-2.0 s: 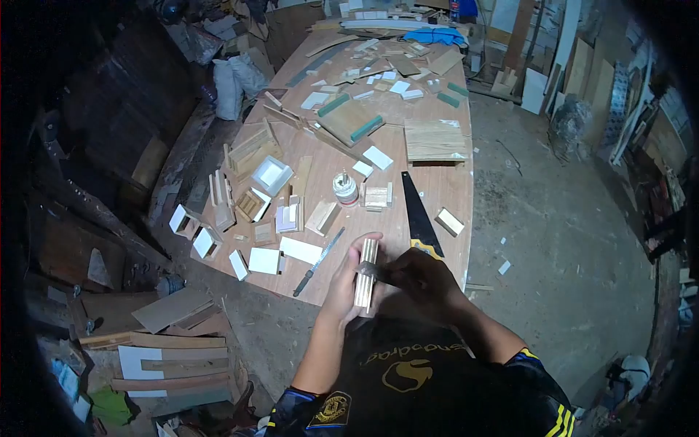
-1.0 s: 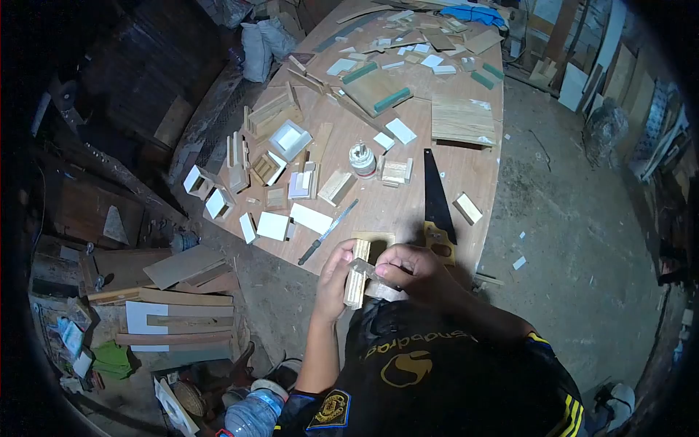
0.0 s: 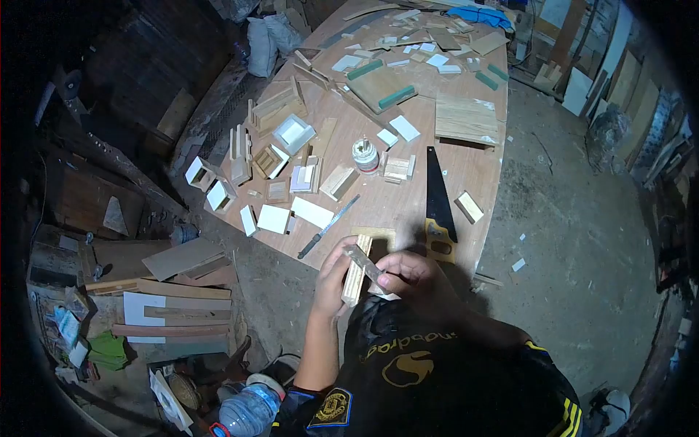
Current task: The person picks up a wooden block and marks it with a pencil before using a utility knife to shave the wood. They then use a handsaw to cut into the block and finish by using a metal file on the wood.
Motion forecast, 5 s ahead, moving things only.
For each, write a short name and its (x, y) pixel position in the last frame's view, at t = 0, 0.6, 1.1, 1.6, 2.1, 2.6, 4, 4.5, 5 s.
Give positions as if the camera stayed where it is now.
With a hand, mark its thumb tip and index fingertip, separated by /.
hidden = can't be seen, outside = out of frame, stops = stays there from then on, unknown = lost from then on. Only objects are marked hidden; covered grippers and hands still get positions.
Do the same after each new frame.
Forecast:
small wooden block: (356, 271) (357, 267) (356, 270) (360, 267) (361, 266) (362, 273) (364, 270) (352, 267) (344, 260)
short flat metal blade: (364, 262) (361, 257) (362, 258) (366, 255) (365, 254) (367, 263) (381, 250) (375, 251) (393, 250)
left hand: (345, 252)/(358, 239) (340, 255)/(357, 234) (364, 307)/(342, 239) (346, 293)/(360, 242) (353, 294)/(361, 242) (351, 302)/(357, 245) (383, 290)/(365, 246) (355, 270)/(332, 260) (332, 254)/(335, 240)
right hand: (383, 282)/(377, 274) (385, 267)/(377, 264) (385, 268)/(380, 274) (388, 264)/(380, 275) (385, 260)/(382, 272) (386, 271)/(388, 279) (397, 261)/(394, 277) (389, 265)/(388, 279) (409, 253)/(408, 242)

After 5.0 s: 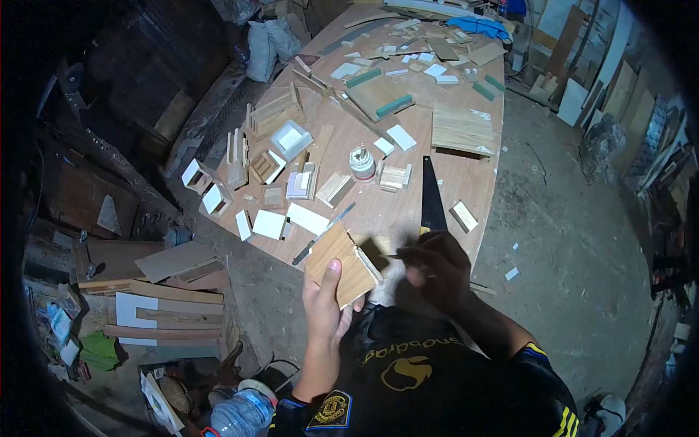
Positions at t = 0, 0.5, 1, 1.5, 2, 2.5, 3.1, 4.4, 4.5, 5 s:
small wooden block: (343, 265) (355, 275) (353, 269) (358, 266) (348, 271) (342, 287) (267, 281) (247, 204) (259, 201) (277, 230)
short flat metal blade: (391, 257) (370, 268) (370, 259) (364, 257) (351, 252) (355, 273) (365, 255) (368, 249) stops
hacksaw blade with dark grip: (330, 227) (330, 227) (330, 227) (330, 227) (330, 227) (330, 227) (330, 227) (358, 222) (371, 227) (283, 232)
left hand: (331, 260)/(333, 246) (347, 274)/(345, 251) (352, 268)/(329, 252) (354, 267)/(339, 248) (336, 267)/(338, 253) (329, 282)/(333, 277) (255, 282)/(254, 277) (232, 200)/(246, 193) (242, 199)/(258, 193) (260, 237)/(273, 225)
right hand: (407, 260)/(407, 249) (389, 264)/(385, 257) (391, 261)/(384, 252) (389, 260)/(382, 243) (375, 255)/(362, 248) (374, 285)/(371, 274) (374, 254)/(375, 254) (348, 270)/(358, 243) (340, 261)/(341, 244) (327, 268)/(330, 248)

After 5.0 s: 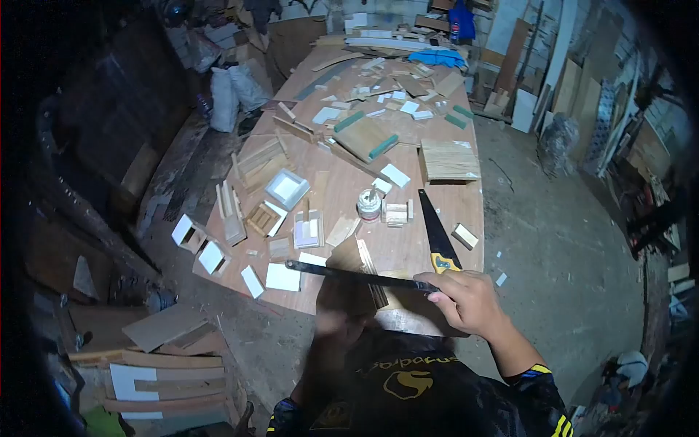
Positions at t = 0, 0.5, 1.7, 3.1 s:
small wooden block: (356, 275) (382, 327) (429, 331) (428, 293)
hacksaw blade with dark grip: (360, 276) (348, 336) (390, 344) (426, 277)
left hand: (339, 286)/(349, 271) (371, 333)/(374, 315) (423, 329)/(434, 329) (423, 294)/(415, 285)
right hand: (431, 295)/(428, 278) (432, 325)/(426, 316) (467, 323)/(471, 308) (465, 299)/(464, 293)

